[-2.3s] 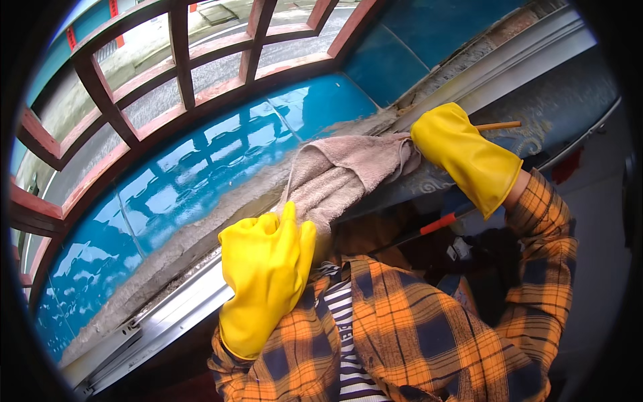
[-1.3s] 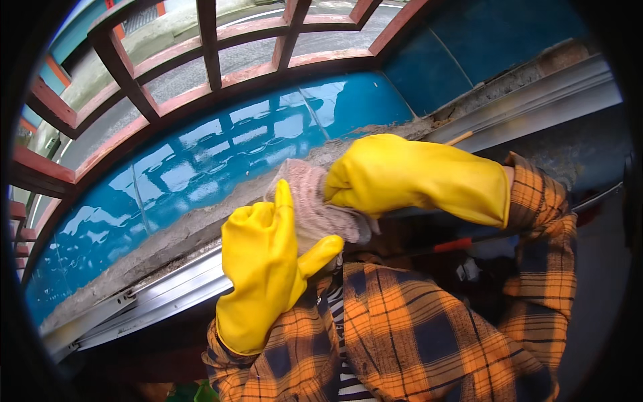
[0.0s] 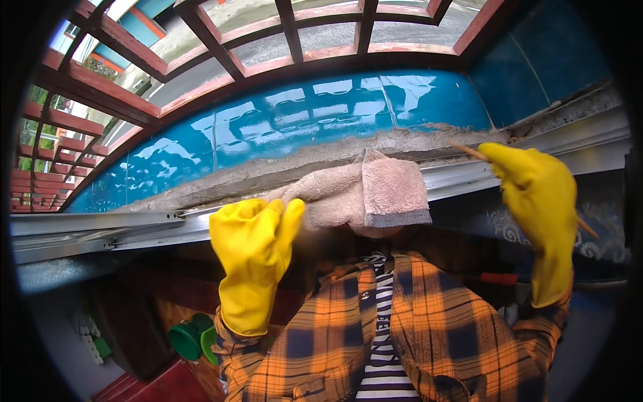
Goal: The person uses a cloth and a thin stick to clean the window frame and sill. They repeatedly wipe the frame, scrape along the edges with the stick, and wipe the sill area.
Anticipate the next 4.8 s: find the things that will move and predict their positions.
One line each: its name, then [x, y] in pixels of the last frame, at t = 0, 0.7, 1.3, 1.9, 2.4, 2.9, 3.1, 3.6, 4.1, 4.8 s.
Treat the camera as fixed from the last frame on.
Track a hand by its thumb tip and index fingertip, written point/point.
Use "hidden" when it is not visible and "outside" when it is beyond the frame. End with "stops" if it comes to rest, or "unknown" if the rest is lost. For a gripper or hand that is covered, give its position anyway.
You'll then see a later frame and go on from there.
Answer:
pinkish-beige cloth: [357, 193] [337, 205] [302, 252] [367, 220] [399, 201] [306, 270] [238, 271] [198, 333] [248, 212] [355, 223]
thin wooden stick: [522, 188] [509, 156] [401, 240] hidden hidden [426, 242] [334, 265] [260, 279] [295, 181] [496, 142]
left hand: [298, 219]/[284, 203] [285, 207]/[286, 198] [317, 279]/[271, 230] [347, 263]/[342, 224] [333, 259]/[337, 238] [241, 271]/[227, 264] [214, 279]/[197, 259] [147, 351]/[131, 325] [244, 225]/[212, 211] [317, 232]/[305, 214]
right hand: [499, 166]/[490, 145] [388, 195]/[386, 185] [353, 256]/[333, 246] [399, 259]/[382, 258] [438, 252]/[415, 238] [452, 256]/[433, 245] [346, 268]/[319, 243] [252, 287]/[239, 276] [279, 202]/[285, 159] [457, 145]/[442, 121]

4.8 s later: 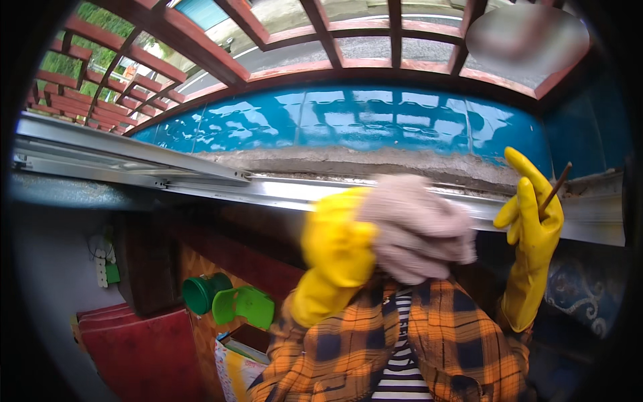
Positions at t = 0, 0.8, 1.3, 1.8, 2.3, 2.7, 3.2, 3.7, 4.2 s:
pinkish-beige cloth: [414, 229] [480, 202] [303, 208] [454, 267] [358, 262] [312, 251] [320, 236] stops
thin wooden stick: [553, 191] [565, 231] [578, 239] [480, 246] [343, 243] [307, 204] [338, 160] [337, 196] [353, 150]
left hand: [378, 228]/[371, 208] [485, 236]/[472, 213] [316, 231]/[304, 223] [420, 269]/[413, 260] [341, 241]/[345, 233] [332, 254]/[333, 243] [284, 216]/[307, 226] [287, 221]/[304, 233] [291, 221]/[303, 232]
right hand: [519, 184]/[512, 158] [543, 212]/[539, 188] [564, 211]/[558, 184] [544, 227]/[547, 183] [367, 256]/[364, 240] [409, 245]/[320, 203] [290, 163]/[271, 155] [341, 213]/[325, 199] [312, 175]/[290, 170]

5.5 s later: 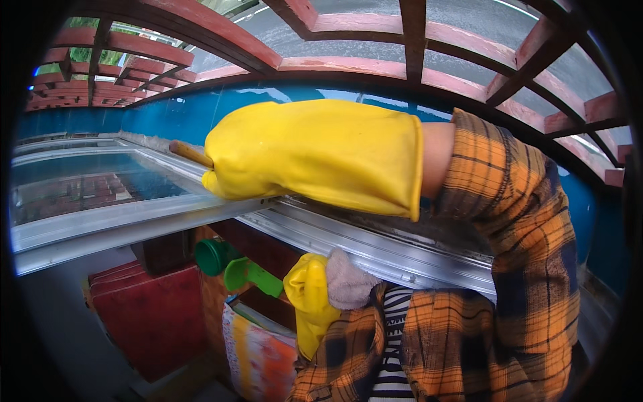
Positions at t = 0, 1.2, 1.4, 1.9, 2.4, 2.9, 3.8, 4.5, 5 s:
pinkish-beige cloth: [349, 280] [351, 276] [348, 281] [350, 278] [350, 277] [351, 278] [352, 278] [362, 281] [362, 278]
thin wooden stick: [201, 158] [188, 139] [207, 173] [161, 162] [163, 197] [316, 166] [382, 164] [366, 229] [350, 211]
left hand: [321, 267]/[326, 264] [301, 256]/[323, 262] [301, 261]/[323, 266] [309, 256]/[326, 266] [318, 254]/[330, 266] [316, 257]/[331, 274] [325, 258]/[336, 270] [336, 258]/[347, 273] [338, 256]/[351, 268]
right hand: [230, 173]/[233, 157] [257, 179]/[267, 167] [256, 182]/[268, 171] [256, 184]/[276, 175] [260, 192]/[286, 184] [261, 196]/[293, 196] [308, 207]/[321, 200] [302, 243]/[306, 233] [300, 221]/[292, 217]

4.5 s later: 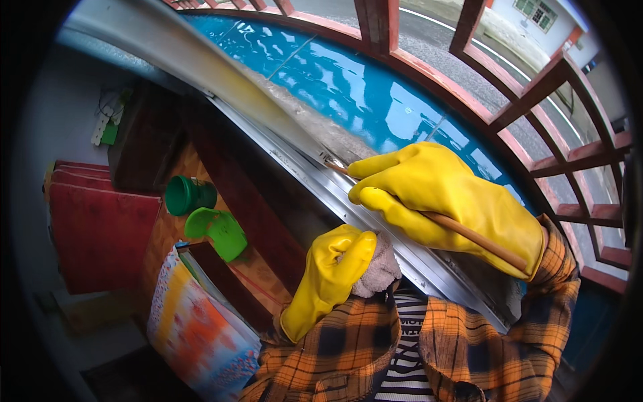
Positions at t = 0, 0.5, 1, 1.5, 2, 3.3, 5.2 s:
thin wooden stick: [432, 216] [430, 194] [434, 234] [434, 250] [436, 239] [447, 235] [440, 199]
left hand: [365, 238]/[364, 257] [368, 236]/[370, 254] [376, 234]/[380, 248] [373, 236]/[378, 247] [370, 238]/[369, 256] [362, 238]/[362, 254] [368, 241]/[367, 259]
right hand: [367, 205]/[367, 199] [378, 183]/[365, 177] [373, 211]/[369, 205] [378, 229]/[371, 220] [373, 216]/[386, 214] [390, 232]/[387, 218] [390, 200]/[383, 196]

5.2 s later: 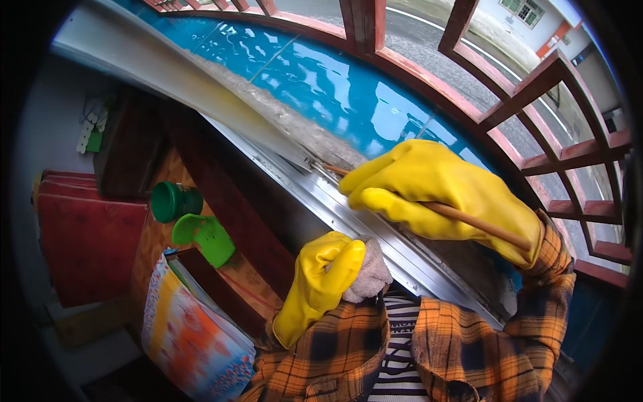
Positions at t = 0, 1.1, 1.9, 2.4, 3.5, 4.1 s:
pinkish-beige cloth: [369, 273] [366, 274] [362, 264] [321, 288] [284, 306] [308, 275]
thin wooden stick: [430, 206] [461, 220] [542, 226] [505, 281] [407, 280] [413, 285]
left hand: [356, 248]/[356, 266] [350, 244]/[348, 260] [335, 228]/[346, 246] [248, 288]/[286, 274] [254, 343]/[254, 310] [278, 284]/[257, 266]
right hand: [379, 209]/[370, 204] [392, 218]/[384, 214] [516, 195]/[458, 189] [467, 283]/[401, 267] [447, 252]/[412, 234] [460, 255]/[406, 248]

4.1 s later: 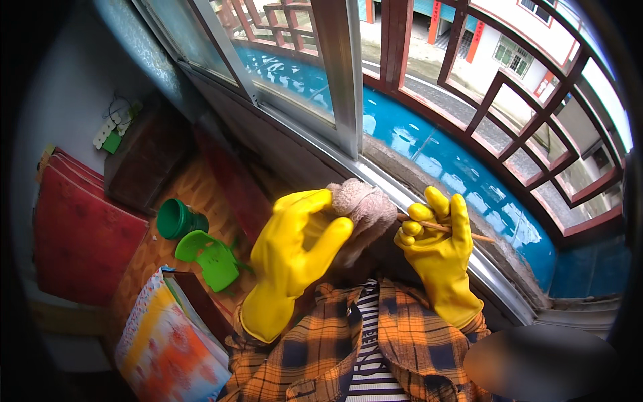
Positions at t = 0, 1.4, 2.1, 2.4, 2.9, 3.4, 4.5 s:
pinkish-beige cloth: [362, 213] [375, 188] [299, 117] [234, 173] [234, 148] [240, 126] [229, 154]
thin wooden stick: [437, 227] [446, 191] [221, 141] [213, 126] [226, 106] [231, 83] [211, 114]
left hand: [337, 221]/[324, 202] [369, 275]/[361, 228] [252, 141]/[228, 110] [213, 115]/[209, 103] [200, 104]/[207, 102] [203, 77]/[209, 84] [196, 98]/[208, 95]
right hand: [465, 201]/[429, 190] [468, 175]/[442, 143] [236, 118]/[239, 118] [231, 125]/[235, 126] [280, 100]/[263, 101] [279, 111]/[268, 110] [233, 113]/[230, 109]

